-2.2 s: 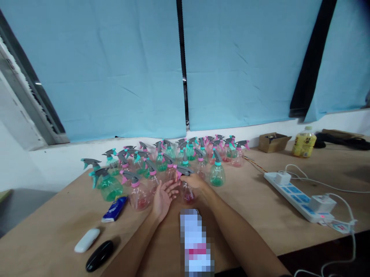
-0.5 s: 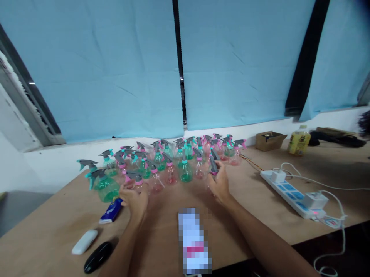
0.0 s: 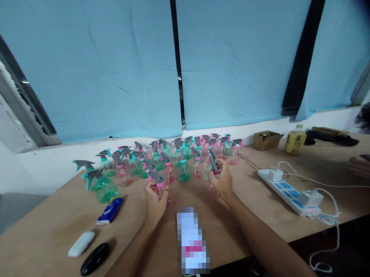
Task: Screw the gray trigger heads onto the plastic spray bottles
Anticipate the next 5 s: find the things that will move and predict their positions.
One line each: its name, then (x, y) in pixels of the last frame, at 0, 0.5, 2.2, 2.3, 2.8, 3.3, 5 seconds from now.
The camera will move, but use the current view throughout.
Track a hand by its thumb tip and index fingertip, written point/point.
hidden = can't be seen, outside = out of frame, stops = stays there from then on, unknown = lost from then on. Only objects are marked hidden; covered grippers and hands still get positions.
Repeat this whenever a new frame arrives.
pink spray bottle with gray trigger: (216, 177) (224, 178) (227, 177) stops
pink spray bottle with gray trigger: (161, 190) (169, 189) (183, 186) (183, 186) (184, 188) (185, 188) (184, 185)
left hand: (165, 188)/(156, 184) (171, 189)/(163, 184) (179, 196)/(177, 182) (179, 197)/(176, 182) (174, 191)/(175, 193) (177, 194)/(176, 199) (177, 195)/(177, 199)
right hand: (213, 171)/(216, 161) (222, 166)/(226, 158) (176, 178)/(173, 169) (177, 178)/(172, 171) (179, 178)/(176, 179) (181, 178)/(178, 179) (180, 176)/(177, 173)

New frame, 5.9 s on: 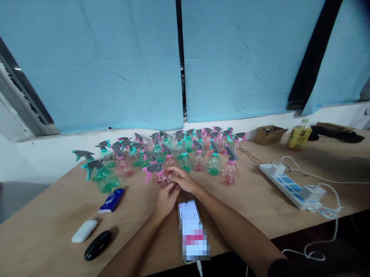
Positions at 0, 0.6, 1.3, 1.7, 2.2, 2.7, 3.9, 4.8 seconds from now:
pink spray bottle with gray trigger: (162, 180) (154, 185) (132, 192) stops
pink spray bottle with gray trigger: (154, 164) (154, 164) (154, 164) (154, 164) (158, 172) (184, 182) (189, 182) (188, 182)
left hand: (180, 186)/(183, 185) (178, 188)/(178, 180) (158, 180)/(153, 178) (160, 174)/(145, 166) (166, 177)/(149, 170) (176, 183)/(178, 176) (178, 186)/(178, 187) (178, 186)/(178, 188)
right hand: (169, 176)/(167, 172) (168, 179)/(162, 180) (173, 172)/(166, 179) (174, 171)/(168, 180) (175, 171)/(168, 175) (178, 170)/(176, 162) (182, 172)/(180, 174) (181, 173)/(177, 173)

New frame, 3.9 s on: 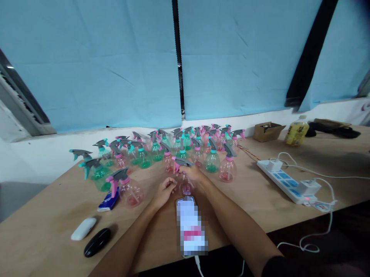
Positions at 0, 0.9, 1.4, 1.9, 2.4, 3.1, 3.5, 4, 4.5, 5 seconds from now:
pink spray bottle with gray trigger: (185, 179) (185, 179) (185, 179) (184, 175) (167, 175) (146, 176) stops
pink spray bottle with gray trigger: (168, 160) (168, 160) (168, 160) (168, 160) (168, 160) (168, 160) (168, 162) (169, 167) (176, 170) (184, 172)
left hand: (176, 184)/(176, 185) (176, 183)/(176, 185) (176, 183)/(176, 186) (176, 183)/(177, 186) (176, 185)/(179, 188) (166, 177)/(166, 172) (172, 178)/(161, 166) (175, 182)/(166, 168) (178, 182)/(169, 169) (174, 181)/(174, 176)
right hand: (180, 170)/(178, 171) (179, 170)/(175, 170) (179, 170)/(176, 171) (178, 167)/(177, 156) (169, 174)/(170, 161) (172, 173)/(168, 163) (172, 170)/(174, 156) (173, 171)/(175, 159) (174, 166)/(182, 159) (179, 164)/(179, 159)

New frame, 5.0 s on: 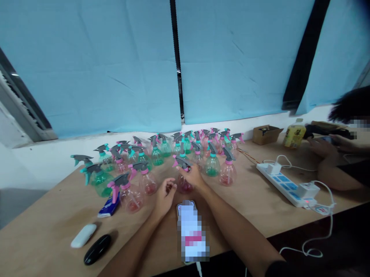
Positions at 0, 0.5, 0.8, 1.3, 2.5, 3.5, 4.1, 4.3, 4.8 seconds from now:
pink spray bottle with gray trigger: (185, 177) (186, 180) (185, 180) (184, 181) (183, 178) (172, 173) (162, 170) stops
green spray bottle with gray trigger: (183, 155) (183, 155) (183, 155) (183, 155) (183, 155) (183, 155) (183, 155) (181, 163) (178, 169)
right hand: (179, 169)/(179, 163) (179, 176)/(175, 176) (179, 176)/(176, 176) (177, 175)/(174, 175) (176, 172)/(174, 172) (175, 171)/(171, 165) (180, 166)/(179, 157) (180, 167)/(179, 158) (182, 167)/(178, 163)

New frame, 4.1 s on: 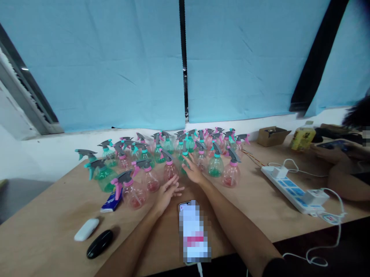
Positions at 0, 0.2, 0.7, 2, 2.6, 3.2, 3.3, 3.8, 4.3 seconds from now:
green spray bottle with gray trigger: (186, 160) (186, 163) (184, 168) (188, 177) stops
left hand: (178, 183)/(178, 174) (177, 183)/(176, 174) (176, 181)/(174, 173) (175, 183)/(171, 173) (176, 183)/(171, 173) (177, 184)/(178, 182) (178, 185)/(178, 187) stops
right hand: (183, 165)/(182, 156) (182, 166)/(182, 156) (185, 165)/(181, 162) (181, 172)/(182, 156) (185, 172)/(179, 166) (186, 171)/(181, 170) (185, 171)/(180, 170) (185, 171)/(181, 171) (183, 171)/(178, 166)

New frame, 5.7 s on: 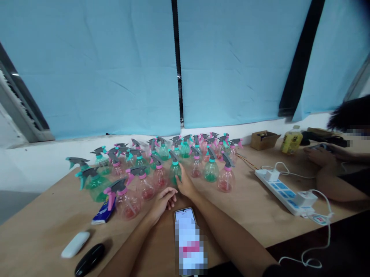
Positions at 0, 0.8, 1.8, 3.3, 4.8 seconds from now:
pink spray bottle with gray trigger: (197, 165) (197, 163) (189, 177) (184, 188) (185, 185)
right hand: (177, 176)/(179, 163) (194, 167)/(198, 157) (184, 168)/(187, 162) (181, 179)/(177, 181) (180, 175)/(177, 176)

